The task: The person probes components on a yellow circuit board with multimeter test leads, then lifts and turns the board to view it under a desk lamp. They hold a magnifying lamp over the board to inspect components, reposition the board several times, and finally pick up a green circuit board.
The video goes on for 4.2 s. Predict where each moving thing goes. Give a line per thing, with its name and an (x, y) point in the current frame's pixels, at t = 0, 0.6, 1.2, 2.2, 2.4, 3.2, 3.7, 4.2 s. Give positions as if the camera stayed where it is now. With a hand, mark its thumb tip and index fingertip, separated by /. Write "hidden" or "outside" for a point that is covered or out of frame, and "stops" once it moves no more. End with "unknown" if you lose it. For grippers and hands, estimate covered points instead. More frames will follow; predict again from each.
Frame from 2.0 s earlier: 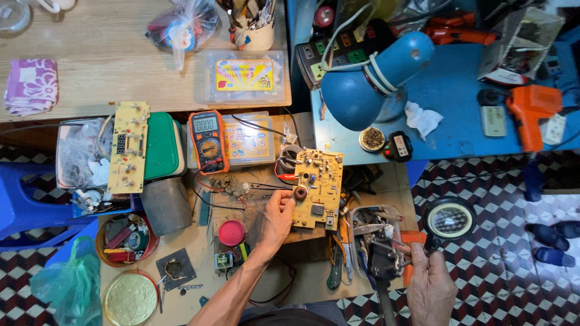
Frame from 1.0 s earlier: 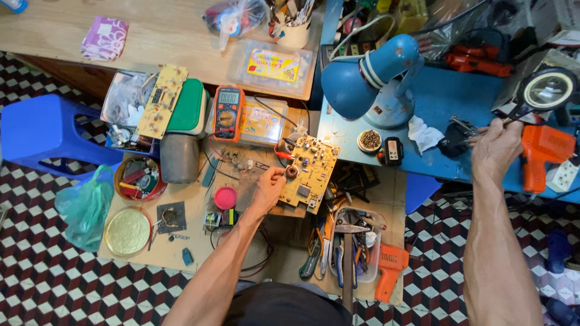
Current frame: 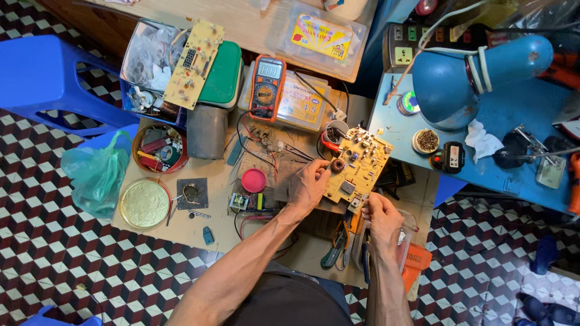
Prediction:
yellow circuit board with copper coil and green underside: (358, 168) (356, 170) (349, 172) (341, 176) (342, 177) (343, 179) stops
left hand: (332, 169)/(329, 161) (339, 184)/(331, 161) (335, 189)/(324, 163) (325, 195)/(318, 171) (326, 195)/(318, 171) (327, 197)/(319, 172) stops
right hand: (374, 196)/(367, 194) (367, 199)/(363, 199) (358, 201)/(353, 200) (365, 183)/(361, 183) (364, 172)/(362, 174) (373, 174)/(369, 175) (374, 174)/(370, 175) (368, 169)/(373, 172)

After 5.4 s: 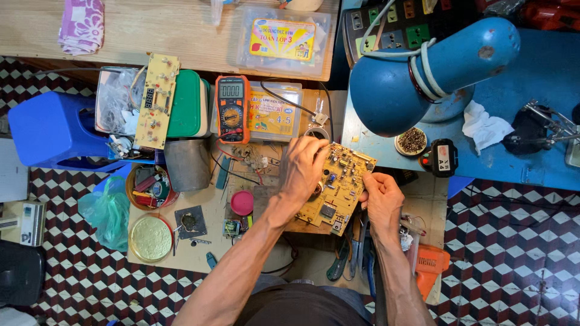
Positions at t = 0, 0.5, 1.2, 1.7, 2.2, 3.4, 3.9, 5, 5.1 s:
yellow circuit board with copper coil and green underside: (337, 187) (332, 192) (332, 193) stops
left hand: (327, 149)/(326, 141) (328, 151)/(328, 144) (327, 152)/(327, 146) (328, 152)/(327, 147) (329, 156)/(328, 150) (333, 159)/(334, 154) (333, 175)/(335, 155) (343, 154)/(346, 149) (343, 151)/(347, 149)

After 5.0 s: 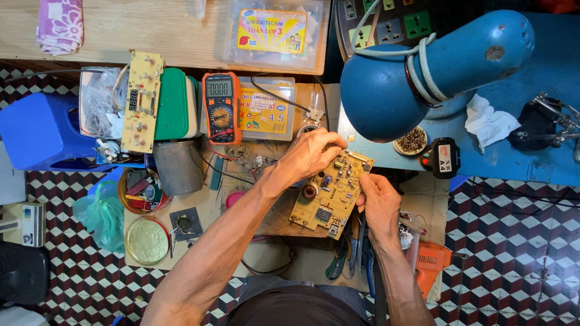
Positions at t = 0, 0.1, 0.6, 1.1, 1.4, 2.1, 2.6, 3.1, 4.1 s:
yellow circuit board with copper coil and green underside: (332, 191) (331, 193) (329, 195) (330, 197) (328, 200) (330, 187) (330, 174) (333, 159) (316, 185)
left hand: (339, 148)/(343, 144) (339, 146)/(343, 143) (337, 141)/(342, 141) (338, 141)/(341, 143) (336, 148)/(340, 146) (336, 154)/(335, 135) (310, 181)/(308, 163) (304, 196)/(298, 183) (295, 232)/(289, 223)
right hand: (364, 177)/(356, 178) (364, 176)/(357, 178) (365, 172)/(355, 176) (366, 171)/(357, 176) (365, 175)/(356, 179) (365, 182)/(359, 177) (368, 189)/(358, 173) (358, 181)/(359, 174) (329, 217)/(328, 195)

